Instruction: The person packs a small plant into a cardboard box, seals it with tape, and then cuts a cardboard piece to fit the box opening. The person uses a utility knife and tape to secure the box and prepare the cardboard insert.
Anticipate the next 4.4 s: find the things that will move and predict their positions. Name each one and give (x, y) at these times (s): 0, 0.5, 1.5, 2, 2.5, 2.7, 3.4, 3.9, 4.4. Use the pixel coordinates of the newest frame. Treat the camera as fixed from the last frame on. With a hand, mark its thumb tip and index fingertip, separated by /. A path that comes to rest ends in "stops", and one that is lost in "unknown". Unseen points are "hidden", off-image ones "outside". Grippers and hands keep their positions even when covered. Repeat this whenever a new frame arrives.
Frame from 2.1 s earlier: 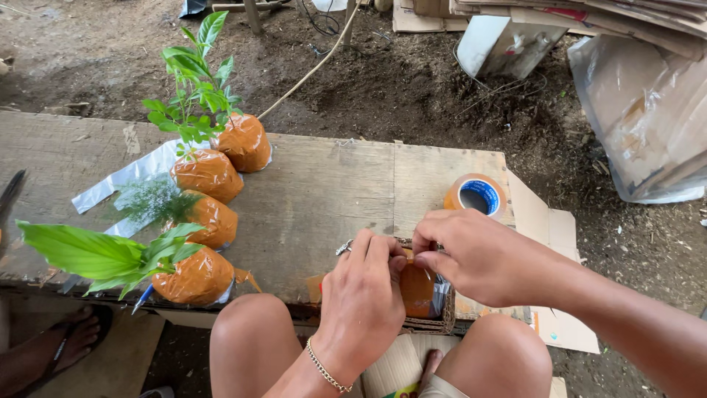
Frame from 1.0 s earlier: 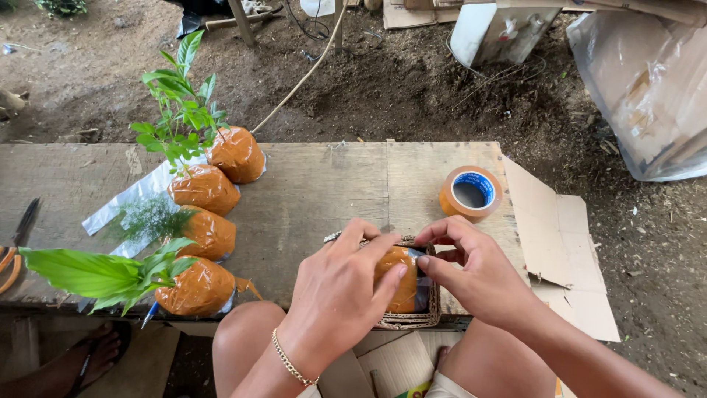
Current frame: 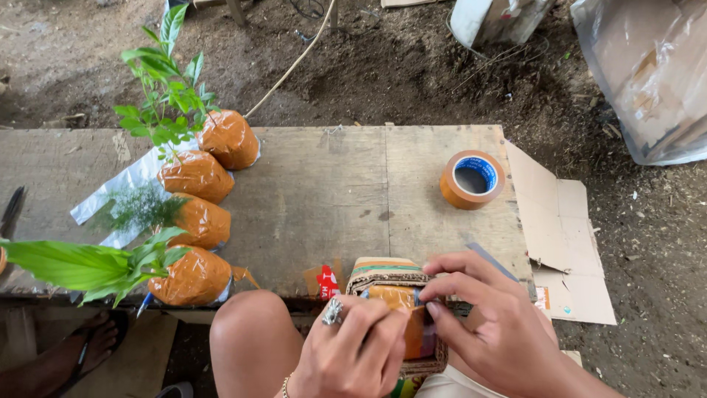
cardboard box with wrapped plant inside: (395, 313) (392, 293) (394, 297) (395, 287) (380, 253) (383, 258) (360, 335) (360, 305) (364, 295)
left hand: (394, 326)/(397, 311) (390, 297)/(384, 276) (381, 295)/(385, 284) (384, 279)/(384, 267) (376, 251)/(377, 245) (380, 259)/(381, 253) (340, 308)/(367, 288) (331, 328)/(340, 306) (343, 296)/(350, 288)
right hand: (434, 310)/(429, 293) (422, 293)/(422, 282) (424, 287)/(423, 274) (417, 278)/(418, 264) (410, 247)/(407, 234) (420, 263)/(407, 220) (403, 361)/(393, 346) (396, 321)/(381, 307) (416, 267)/(416, 247)

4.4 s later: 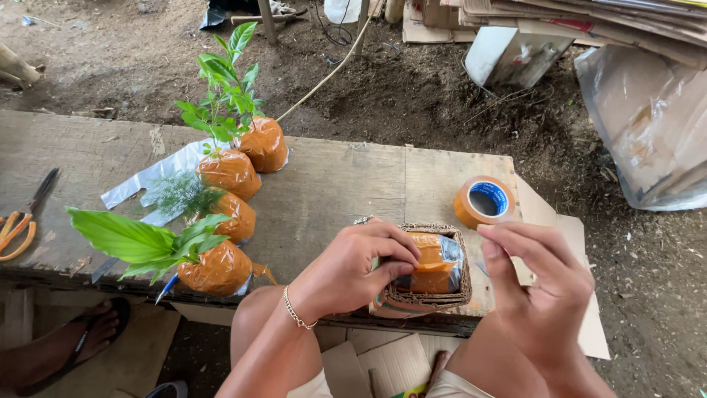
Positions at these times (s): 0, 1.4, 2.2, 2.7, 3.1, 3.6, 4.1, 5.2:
cardboard box with wrapped plant inside: (424, 272) (413, 277) (425, 275) (426, 276) (425, 278) (427, 279) (422, 286) (416, 290)
left hand: (405, 272)/(412, 265) (409, 266)/(414, 260) (414, 266)/(418, 261) (413, 265)/(415, 260) (414, 265)/(416, 262) (413, 264)/(415, 259) (412, 265)/(414, 261) (408, 254)/(412, 246)
right hand: (477, 248)/(479, 232) (444, 291)/(436, 278) (465, 307)/(445, 296) (464, 314)/(447, 304) (466, 325)/(448, 313) (468, 338)/(453, 324) (443, 354)/(441, 347) (429, 264)/(420, 244)

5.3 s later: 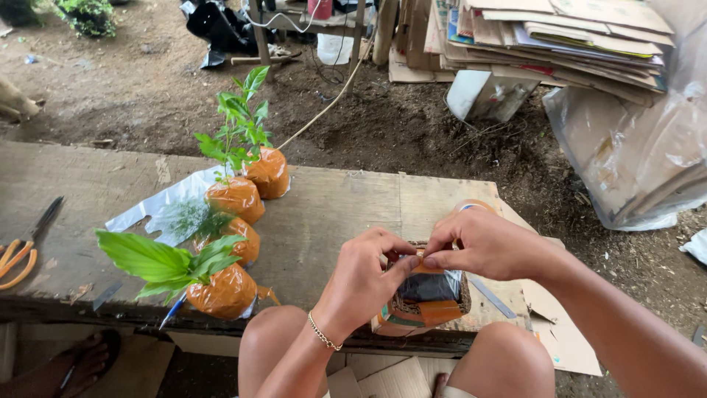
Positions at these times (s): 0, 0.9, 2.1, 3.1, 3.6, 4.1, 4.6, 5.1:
left hand: (412, 259)/(413, 248) (408, 275)/(407, 270) (453, 248)/(442, 236) (459, 243)/(445, 242) (454, 226)/(441, 229) (449, 214)/(431, 224) stops
right hand: (429, 266)/(423, 258) (426, 247)/(428, 252) (455, 235)/(452, 227) (459, 269)/(464, 260) (456, 271)/(458, 261) (453, 249)/(455, 232) (449, 253)/(444, 231) (448, 239)/(447, 220)

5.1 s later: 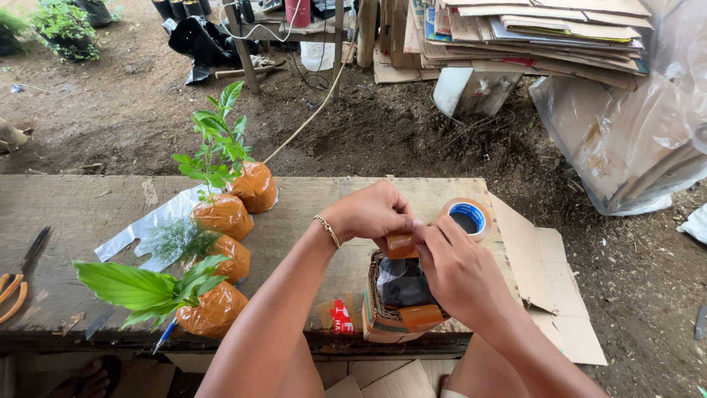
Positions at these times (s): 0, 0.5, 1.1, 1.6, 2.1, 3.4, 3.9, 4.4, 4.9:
cardboard box with wrapped plant inside: (403, 295) (404, 293) (408, 291) (403, 295) (402, 294) (407, 288) (409, 293) (409, 287) (414, 312)
left hand: (420, 225)/(408, 235) (422, 225)/(411, 234) (422, 213)/(411, 225) (421, 215)/(409, 228) (420, 215)/(407, 228) (416, 204)/(406, 215) (429, 221)/(406, 205) (343, 257)/(349, 276) (359, 287)/(416, 276)
right hand: (421, 250)/(419, 231) (429, 266)/(429, 260) (433, 250)/(437, 238) (421, 256)/(428, 252) (420, 253)/(425, 246) (443, 267)/(442, 262) (416, 237)/(409, 223) (406, 230)/(401, 230) (452, 291)/(437, 275)

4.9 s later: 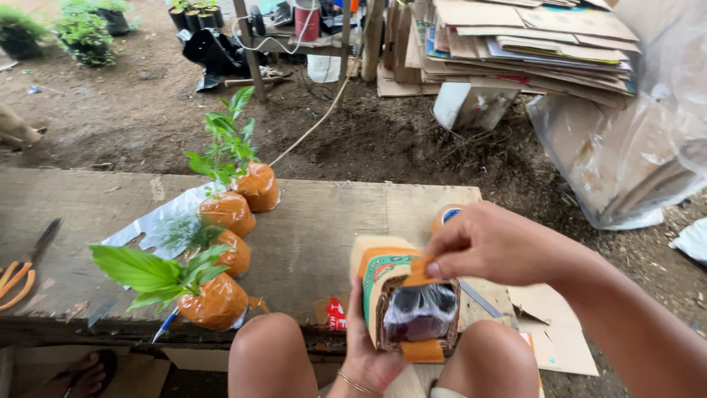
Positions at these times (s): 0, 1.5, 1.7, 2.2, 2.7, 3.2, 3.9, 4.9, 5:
cardboard box with wrapped plant inside: (404, 298) (431, 240) (358, 247) (384, 283) (404, 256) (414, 250) (387, 249) (374, 250) (373, 249)
left hand: (353, 277)/(408, 269) (415, 312)/(372, 218) (339, 247)/(386, 255) (339, 274)/(397, 272) (361, 246)/(356, 225) (368, 270)/(407, 273) (367, 266)/(382, 262) (351, 260)/(369, 264) (351, 262)/(367, 266)
right hand: (438, 275)/(425, 262) (449, 287)/(419, 278) (461, 347)/(436, 281) (391, 361)/(411, 301) (416, 291)/(413, 275) (449, 284)/(422, 281) (411, 341)/(406, 278) (409, 339)/(393, 324) (413, 337)/(396, 318)

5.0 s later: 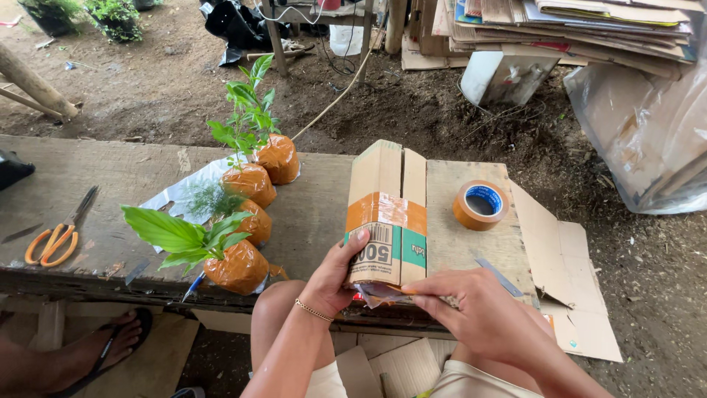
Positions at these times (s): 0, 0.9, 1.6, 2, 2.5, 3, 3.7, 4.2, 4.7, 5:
cardboard box with wrapped plant inside: (387, 219) (385, 219) (398, 228) (407, 223) (399, 223) (396, 216) (391, 214) stops
left hand: (364, 232)/(380, 237) (405, 307)/(367, 245) (385, 236)/(392, 234) (369, 221)/(395, 233) (387, 246)/(382, 244) (392, 252)/(385, 253) (385, 249)/(380, 248) (386, 244)/(368, 225) (407, 238)/(358, 219) (388, 227)/(374, 218)
right hand: (422, 305)/(406, 286) (437, 282)/(430, 284) (447, 324)/(471, 261) (427, 292)/(459, 245) (420, 290)/(434, 245) (421, 265)/(431, 237) (399, 250)/(405, 252) (403, 238)/(418, 228) (453, 218)/(415, 224) (422, 213)/(412, 223)

